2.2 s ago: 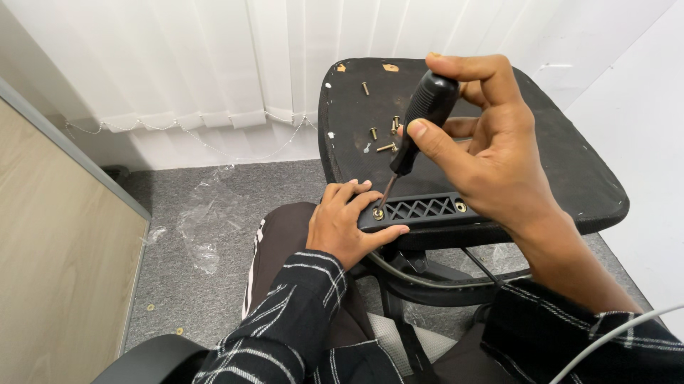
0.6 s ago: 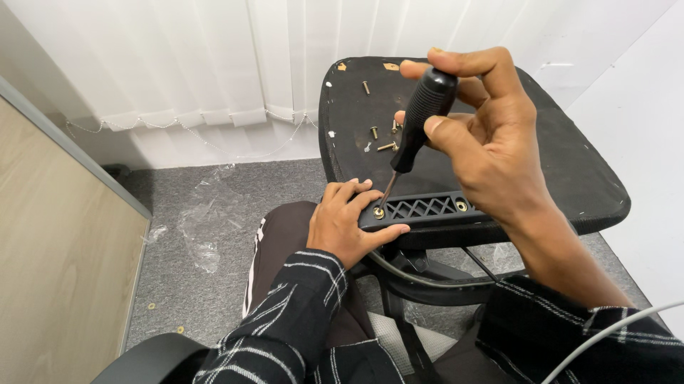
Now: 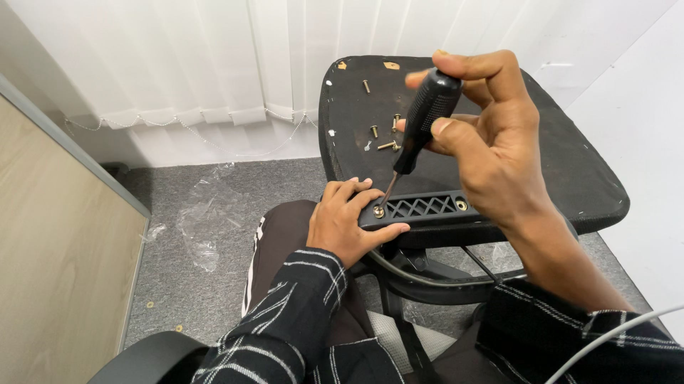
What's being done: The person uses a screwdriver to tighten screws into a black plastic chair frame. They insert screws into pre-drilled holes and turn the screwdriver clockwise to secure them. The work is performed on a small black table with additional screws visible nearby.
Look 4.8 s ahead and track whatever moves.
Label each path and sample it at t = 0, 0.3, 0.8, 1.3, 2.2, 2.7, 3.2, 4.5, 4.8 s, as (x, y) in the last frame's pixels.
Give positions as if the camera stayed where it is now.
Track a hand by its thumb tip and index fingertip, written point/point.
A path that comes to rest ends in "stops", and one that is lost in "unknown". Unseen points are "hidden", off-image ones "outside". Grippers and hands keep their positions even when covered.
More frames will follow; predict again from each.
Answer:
black-handled screwdriver: (421, 126) (421, 125) (406, 128) (422, 127) stops
right hand: (445, 122)/(446, 69) (415, 115)/(442, 60) (419, 127)/(422, 78) (440, 126)/(453, 81) (423, 124)/(451, 81) (412, 123)/(432, 69) (418, 123)/(435, 72) (413, 119)/(436, 58) (446, 124)/(447, 67)

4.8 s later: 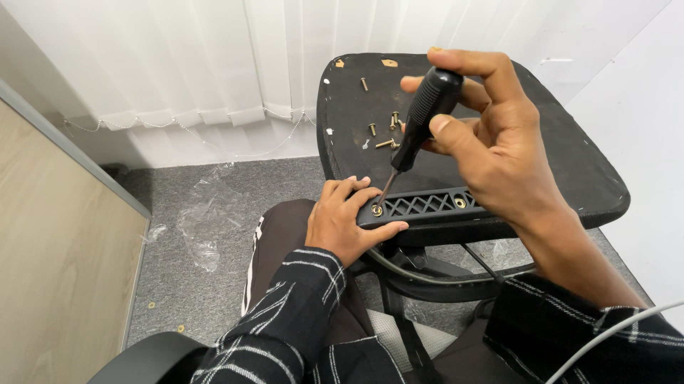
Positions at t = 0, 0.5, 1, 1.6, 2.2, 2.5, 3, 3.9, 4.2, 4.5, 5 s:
right hand: (442, 121)/(442, 64) (436, 127)/(438, 63) (432, 116)/(443, 56) (414, 114)/(435, 64) (408, 112)/(433, 48) (428, 120)/(441, 61) (433, 122)/(447, 60) (423, 121)/(442, 61) (397, 120)/(423, 68) (434, 116)/(437, 70) (407, 108)/(430, 56)

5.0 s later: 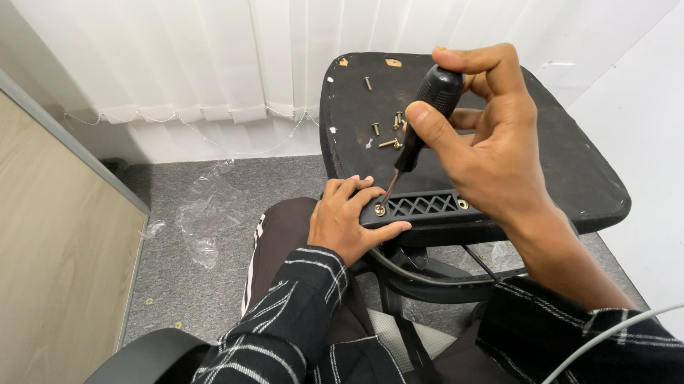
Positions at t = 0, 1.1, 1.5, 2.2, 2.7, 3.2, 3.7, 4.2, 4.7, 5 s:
right hand: (414, 107)/(439, 55) (422, 108)/(444, 56) (407, 114)/(435, 59) (415, 106)/(454, 65) (424, 114)/(446, 61) (425, 119)/(456, 67) (411, 123)/(418, 58) (409, 111)/(424, 48) (422, 108)/(454, 55) (416, 103)/(442, 42)

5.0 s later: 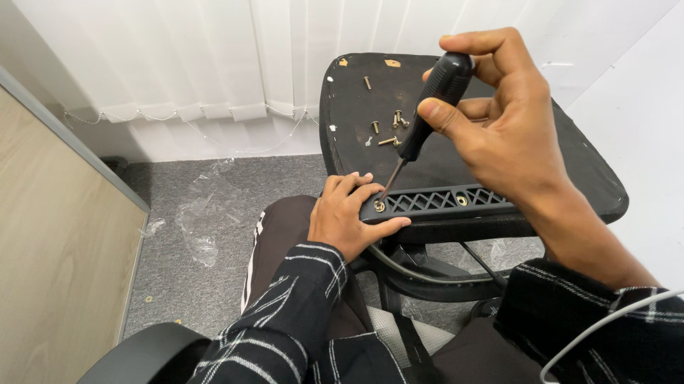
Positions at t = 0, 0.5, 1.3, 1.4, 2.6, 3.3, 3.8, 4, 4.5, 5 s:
right hand: (418, 99)/(444, 38) (430, 105)/(458, 46) (415, 114)/(444, 45) (408, 120)/(424, 47) (407, 96)/(434, 37) (419, 112)/(419, 52) (415, 112)/(423, 61) (416, 105)/(429, 55) (422, 102)/(438, 57) (434, 98)/(455, 45)

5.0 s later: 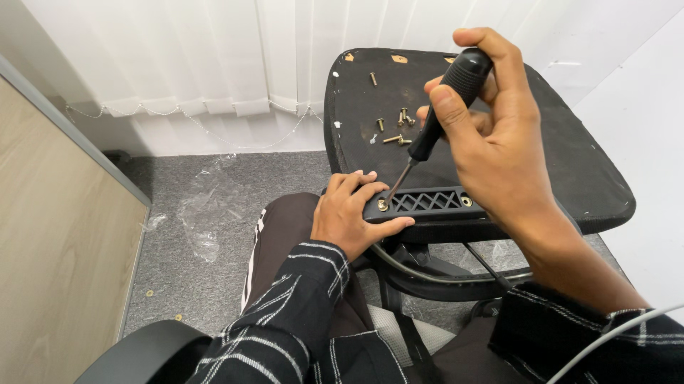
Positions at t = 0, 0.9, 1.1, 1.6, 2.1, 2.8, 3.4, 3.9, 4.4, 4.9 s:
black-handled screwdriver: (441, 111) (501, 157) (501, 156) (505, 156) (497, 160) (483, 155) (527, 154) (529, 153) (530, 154) (551, 113)
brass screw: (383, 205) (349, 169) stops
brass screw: (391, 139) (391, 139) (391, 139) (401, 138) (391, 114) (441, 135) (441, 168) (444, 175) stops
black plastic armrest frame: (461, 204) (463, 202) (462, 204) (462, 203) (457, 205) (439, 194) (439, 187) (440, 189) (441, 193) (447, 189)
black chair seat: (442, 158) (442, 158) (442, 158) (442, 158) (516, 123) (503, 129) (491, 134) (483, 132) (478, 129) (466, 130)
left hand: (407, 224)/(380, 188) (385, 167)/(374, 158) (388, 149)/(382, 135) (397, 141)/(388, 141) (385, 119)/(385, 113) (439, 143)/(436, 137) (438, 174)/(441, 161) (438, 181)/(443, 170) (440, 184)/(437, 175) (441, 184)/(437, 177)
right hand: (441, 96)/(464, 43) (535, 120)/(521, 134) (528, 125)/(515, 140) (529, 128)/(521, 143) (521, 131)/(516, 149) (507, 128)/(504, 151) (573, 135)/(562, 143) (577, 133)/(563, 141) (581, 133)/(569, 137) (586, 88)/(610, 65)

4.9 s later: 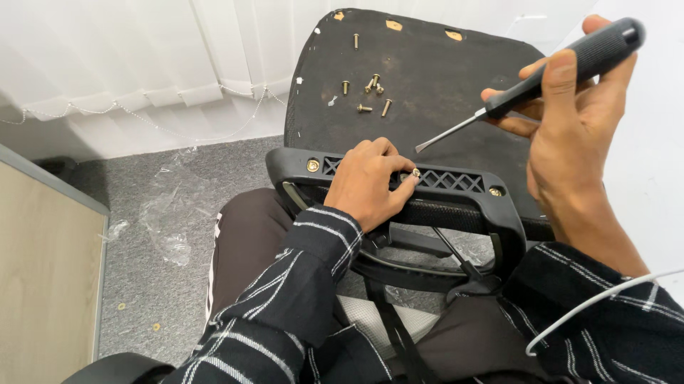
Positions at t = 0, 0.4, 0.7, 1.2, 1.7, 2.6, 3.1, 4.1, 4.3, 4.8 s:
black-handled screwdriver: (524, 93) (525, 89) (529, 95) (499, 89) (488, 88) (473, 77) (470, 79) (472, 83) (467, 83) (466, 83)
right hand: (560, 63)/(583, 35) (551, 57)/(589, 13) (561, 59)/(595, 23) (502, 64)/outside (477, 60)/outside (498, 60)/outside (482, 60)/outside (480, 53)/outside (496, 57)/outside (499, 54)/outside

